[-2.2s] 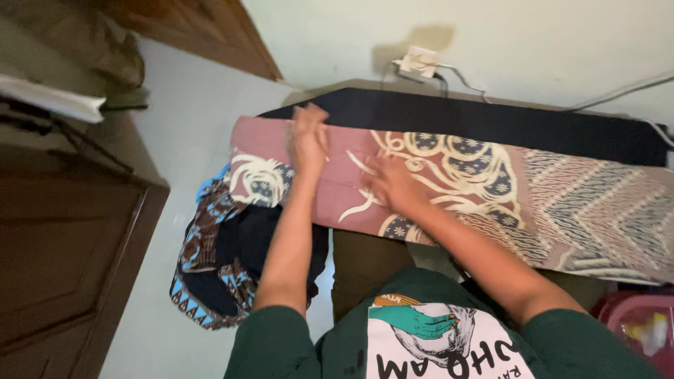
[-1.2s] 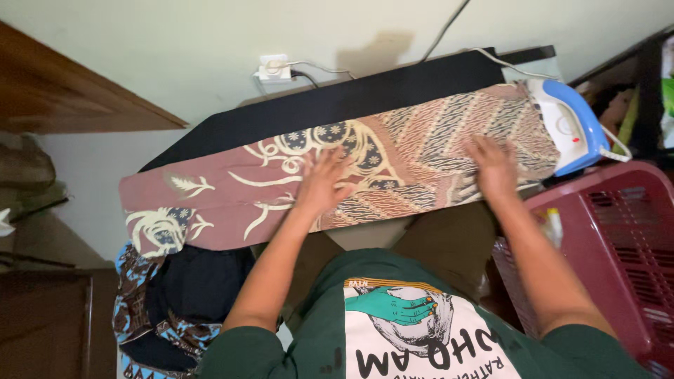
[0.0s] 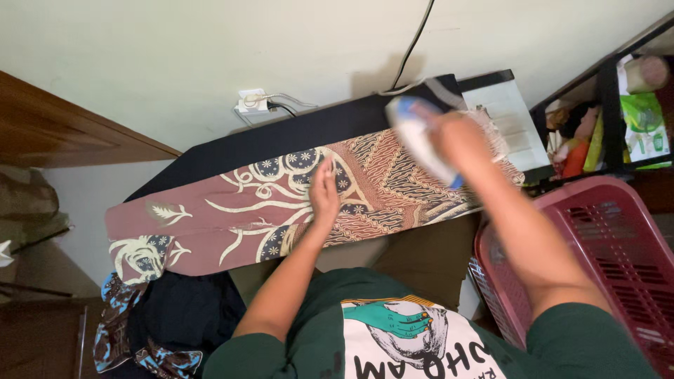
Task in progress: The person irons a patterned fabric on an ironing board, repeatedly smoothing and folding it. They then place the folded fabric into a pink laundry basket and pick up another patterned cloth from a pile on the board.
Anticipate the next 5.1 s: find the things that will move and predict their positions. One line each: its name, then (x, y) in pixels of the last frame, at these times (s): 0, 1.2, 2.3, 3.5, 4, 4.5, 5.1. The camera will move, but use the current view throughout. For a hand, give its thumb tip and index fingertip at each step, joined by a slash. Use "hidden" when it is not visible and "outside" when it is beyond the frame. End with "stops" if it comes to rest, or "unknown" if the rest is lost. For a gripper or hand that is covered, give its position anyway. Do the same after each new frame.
blue and white iron: (423, 139) (428, 178) (423, 179) (463, 155) (386, 143) (370, 203) (277, 176)
left hand: (331, 171)/(333, 157) (347, 171)/(340, 150) (371, 178)/(358, 147) (368, 180)/(354, 149) (338, 228)/(340, 214) (289, 227)/(287, 217) (262, 235)/(257, 225)
right hand: (436, 132)/(416, 106) (500, 95)/(495, 94) (426, 174)/(406, 149) (459, 152)/(469, 136) (371, 144)/(385, 128) (358, 214)/(363, 198) (259, 182)/(269, 163)

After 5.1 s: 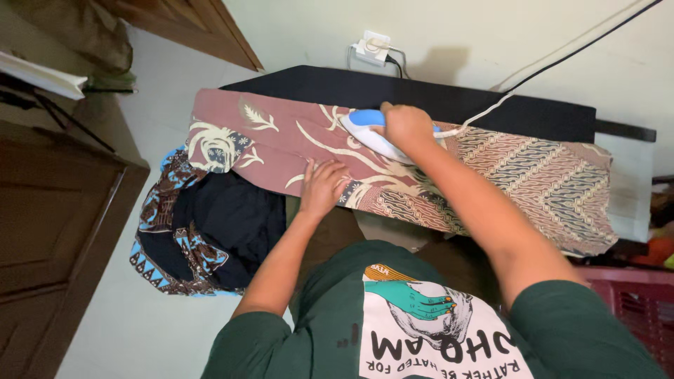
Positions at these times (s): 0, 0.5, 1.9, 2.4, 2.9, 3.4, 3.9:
blue and white iron: (383, 134) (466, 188) (299, 127) (332, 143) (486, 171) (440, 146) (527, 180)
left hand: (347, 182)/(347, 171) (316, 166)/(320, 155) (267, 152)/(266, 144) (262, 162)/(261, 155) (392, 154)/(380, 123) (393, 159)/(373, 125) (390, 161)/(369, 129)
right hand: (371, 132)/(388, 117) (455, 191)/(466, 176) (279, 124)/(280, 107) (310, 141)/(307, 122) (482, 162)/(501, 158) (433, 140)/(450, 127) (537, 167)/(553, 159)

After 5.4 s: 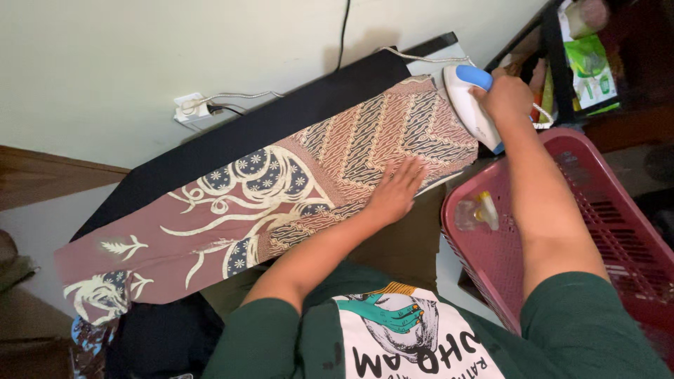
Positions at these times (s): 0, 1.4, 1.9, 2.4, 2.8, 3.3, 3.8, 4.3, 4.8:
pink and beige patterned fabric: (286, 200) (286, 197) (286, 184) (264, 184) (220, 211) (227, 210) (298, 180) (266, 197) (276, 191)
left hand: (412, 200)/(423, 167) (436, 144)/(432, 115) (461, 96)/(445, 57) (234, 128)/(261, 114) (149, 228)/(169, 212) (182, 224)/(193, 214) (276, 180)/(275, 164) (165, 215)/(165, 198) (175, 210)/(175, 204)
right hand: (471, 92)/(493, 83) (463, 122)/(441, 103) (480, 73)/(454, 52) (241, 159)/(233, 128) (229, 265)/(201, 245) (310, 164)/(311, 159) (398, 150)/(411, 123) (273, 215)/(260, 188) (295, 241)/(278, 215)

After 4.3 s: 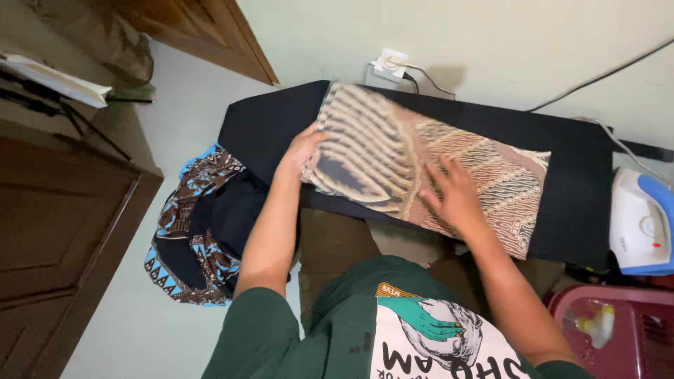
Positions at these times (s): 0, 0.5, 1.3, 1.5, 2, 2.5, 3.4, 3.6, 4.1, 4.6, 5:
blue and white iron: (642, 223) (642, 223) (642, 223) (642, 223) (660, 147) (461, 188) (372, 136) (355, 119) (407, 195) (334, 165) (373, 199)
left hand: (328, 133)/(333, 119) (332, 134)/(332, 129) (384, 135)/(371, 111) (429, 174)/(425, 144) (451, 213)/(459, 184) (383, 162)/(377, 136) (325, 161)/(311, 143) (319, 155)/(310, 152) (317, 152)/(313, 151) (269, 156)/(271, 150) (307, 180)/(302, 173)
right hand: (423, 194)/(429, 164) (422, 228)/(423, 196) (564, 196)/(586, 179) outside outside (461, 182)/(466, 172) (364, 138)/(373, 118) (343, 116)/(355, 100) (392, 192)/(401, 171) (317, 165)/(327, 149) (355, 205)/(368, 187)

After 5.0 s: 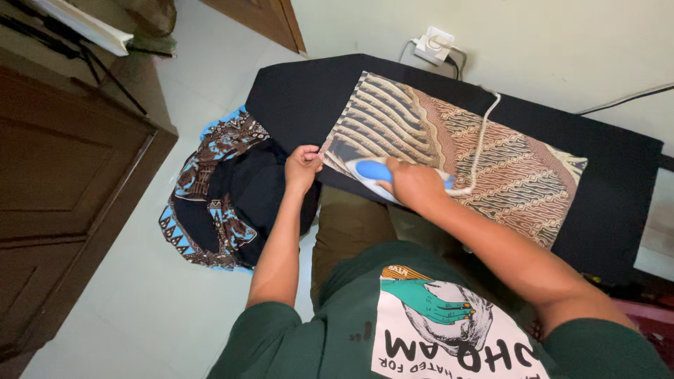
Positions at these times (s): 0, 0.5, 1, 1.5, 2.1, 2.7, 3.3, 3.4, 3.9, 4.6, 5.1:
pink and beige patterned fabric: (451, 163) (451, 163) (451, 163) (451, 163) (451, 163) (451, 163) (451, 163) (451, 165) (469, 164) (430, 156) (430, 156)
blue and white iron: (394, 181) (371, 179) (502, 220) (502, 171) (571, 175) (577, 225) (618, 195) (618, 195) (618, 195) (618, 195) (612, 191)
left hand: (323, 156)/(318, 148) (312, 139)/(301, 121) (391, 154)/(382, 123) (418, 151)/(410, 121) (450, 153)/(447, 124) (452, 155)/(448, 126) (449, 162)/(451, 135) (453, 183)/(459, 154) (469, 200)/(473, 167) (377, 116)/(397, 121) (374, 145)/(378, 145)
right hand: (377, 185)/(391, 167) (360, 187)/(365, 165) (495, 225)/(509, 206) (512, 158)/(511, 128) (585, 158)/(602, 133) (597, 220)/(617, 194) (572, 212)/(572, 212) (549, 229)/(568, 214) (582, 215)/(575, 196) (424, 192)/(429, 147) (623, 185)/(658, 176)

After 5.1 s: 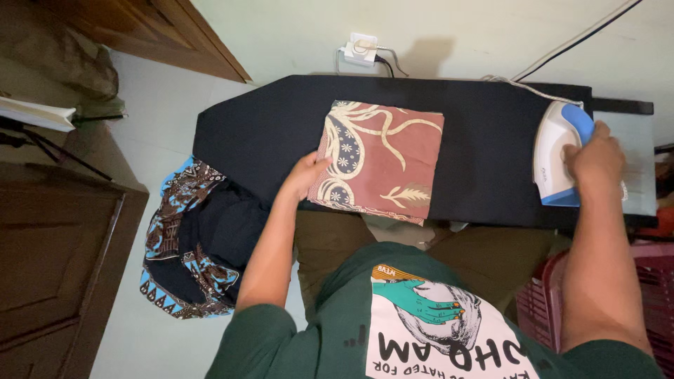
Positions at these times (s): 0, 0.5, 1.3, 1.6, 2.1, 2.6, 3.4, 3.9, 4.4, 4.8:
pink and beige patterned fabric: (379, 161) (370, 164) (370, 164) (370, 164) (370, 164) (370, 164) (370, 164) (379, 163) (397, 134) (452, 82)
blue and white iron: (562, 154) (392, 157) (356, 120) (420, 142) (356, 169) (384, 207) (402, 206) (534, 176) (591, 182) (591, 182)
left hand: (329, 159)/(335, 158) (327, 174)/(320, 176) (318, 176)/(305, 161) (312, 182)/(309, 161) (311, 193)/(301, 177) (303, 198)/(295, 176) (359, 144)/(362, 128) (431, 134)/(423, 114) (405, 78)/(406, 62) (371, 90)/(371, 84)
right hand: (571, 146)/(601, 131) (398, 150)/(399, 137) (354, 106)/(361, 94) (425, 126)/(437, 116) (359, 162)/(356, 140) (393, 203)/(397, 190) (413, 207)/(409, 194) (532, 166)/(546, 158) (438, 164)/(440, 157) (495, 140)/(497, 130)

